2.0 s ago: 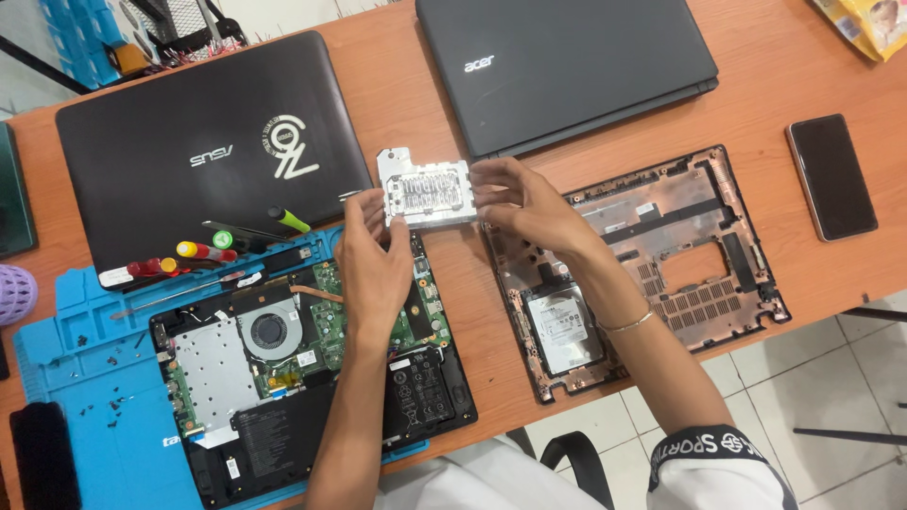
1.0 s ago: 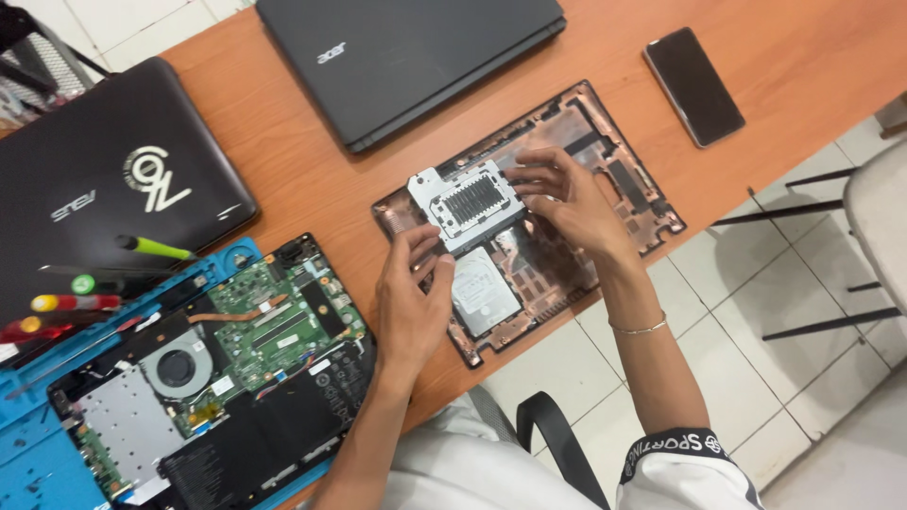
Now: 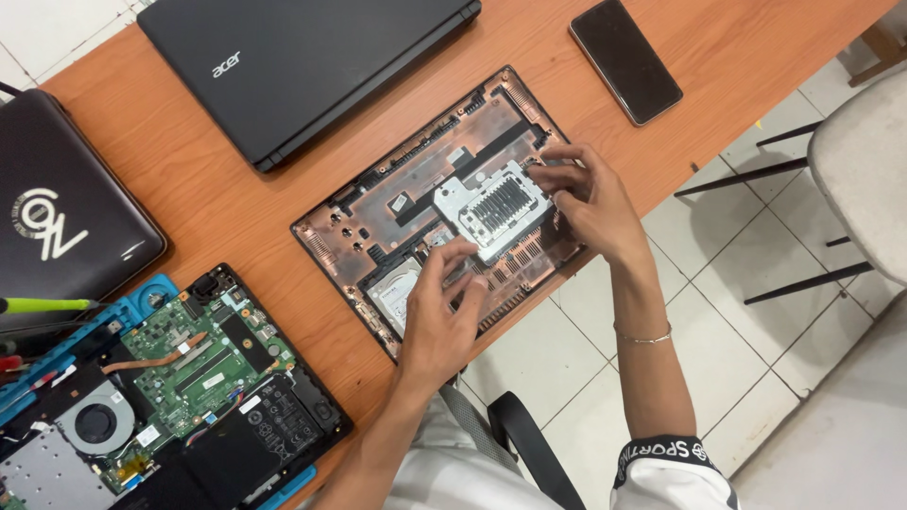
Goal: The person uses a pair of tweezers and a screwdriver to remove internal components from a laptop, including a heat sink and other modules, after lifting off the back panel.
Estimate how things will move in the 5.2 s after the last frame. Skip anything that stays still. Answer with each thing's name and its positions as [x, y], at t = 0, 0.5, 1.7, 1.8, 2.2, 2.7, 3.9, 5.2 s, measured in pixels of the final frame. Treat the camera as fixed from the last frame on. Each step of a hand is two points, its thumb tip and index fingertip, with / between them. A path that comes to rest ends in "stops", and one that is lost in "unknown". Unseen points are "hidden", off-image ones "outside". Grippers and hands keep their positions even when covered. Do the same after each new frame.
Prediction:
silver metal cover plate: [496, 208] [499, 204] [502, 190] [502, 190] [483, 188] [461, 181] [432, 150] [432, 150]
copper-lined laptop back panel: [453, 220] [453, 220] [453, 220] [453, 220] [453, 220] [453, 220] [454, 235] [440, 205]
left hand: [479, 282]/[476, 251] [489, 279]/[485, 251] [493, 267]/[487, 237] [492, 265]/[486, 236] [470, 258]/[466, 233] [449, 253]/[444, 223] [352, 297]/[297, 262] [345, 275]/[312, 245]
right hand: [562, 201]/[546, 157] [566, 199]/[551, 154] [571, 192]/[554, 146] [570, 191]/[552, 144] [548, 182]/[531, 141] [525, 176]/[506, 133] [554, 151]/[559, 125] [538, 114]/[533, 87]

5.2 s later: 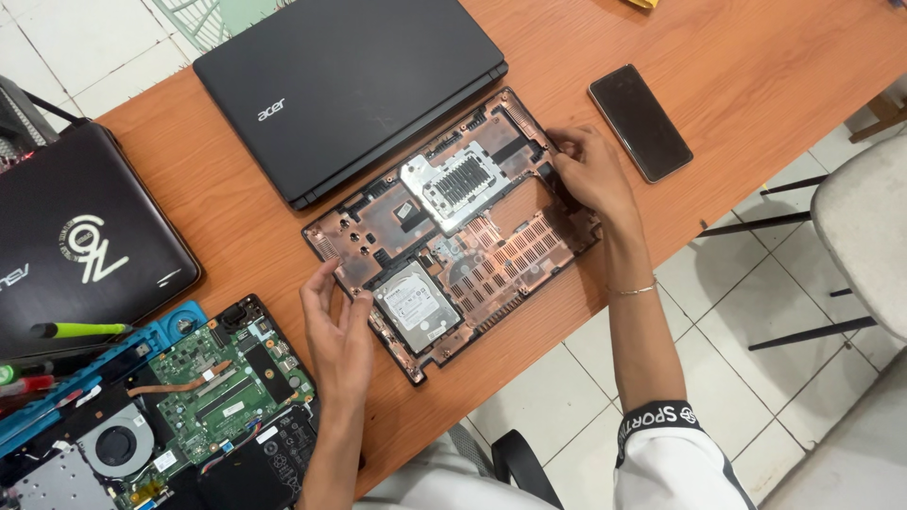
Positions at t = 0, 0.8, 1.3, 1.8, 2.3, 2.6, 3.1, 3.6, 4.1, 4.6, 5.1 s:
copper-lined laptop back panel: [456, 232] [456, 231] [473, 205] stops
left hand: [366, 293]/[337, 263] [371, 292]/[344, 261] [330, 316]/[303, 281] [175, 446]/[164, 422] outside outside outside outside outside outside outside
right hand: [552, 153]/[548, 129] [550, 154]/[544, 129] [506, 204]/[499, 162] [333, 341]/[316, 296] [251, 401]/[234, 370] [219, 418]/[196, 389] [184, 462]/[164, 442] [192, 459]/[177, 444] [193, 456]/[184, 440] [185, 462]/[177, 445] [170, 458]/[150, 440]

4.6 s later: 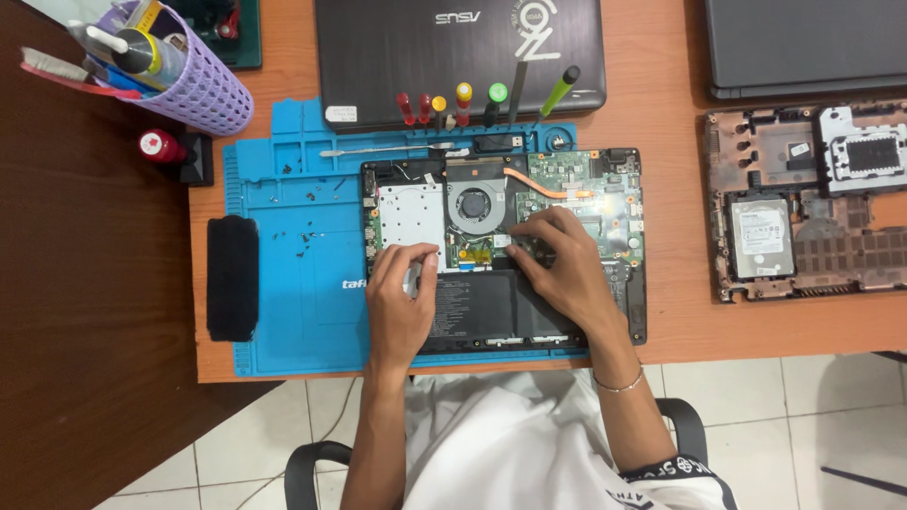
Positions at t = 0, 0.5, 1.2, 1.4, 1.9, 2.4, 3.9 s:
left hand: [433, 257]/[433, 251] [413, 236]/[411, 230] [451, 248]/[451, 231] [456, 249]/[456, 232] stops
right hand: [510, 250]/[513, 232] [503, 239]/[504, 213] [493, 250]/[492, 225] [488, 252]/[487, 228] [488, 256]/[488, 230] stops

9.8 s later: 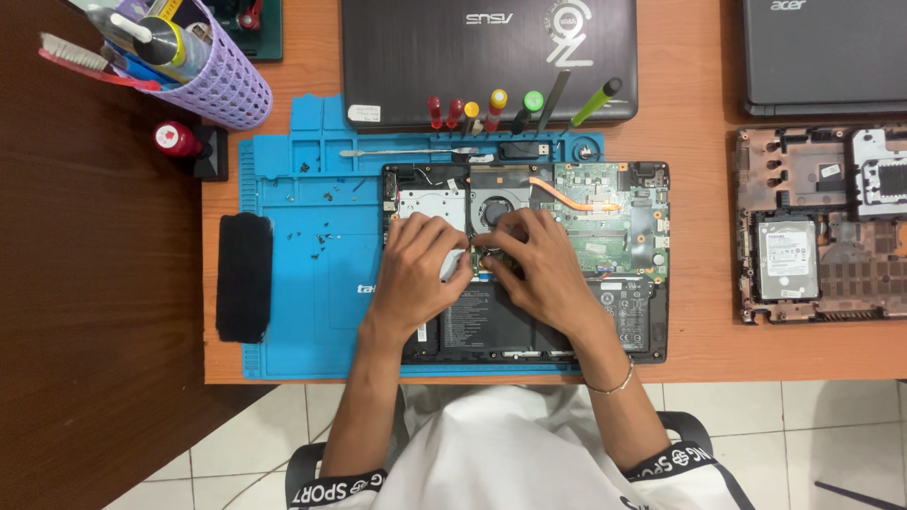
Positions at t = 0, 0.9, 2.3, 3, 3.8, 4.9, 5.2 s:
right hand: [488, 264]/[478, 240] [486, 270]/[477, 244] [483, 268]/[471, 243] [489, 238]/[472, 229] [478, 235]/[479, 231] stops

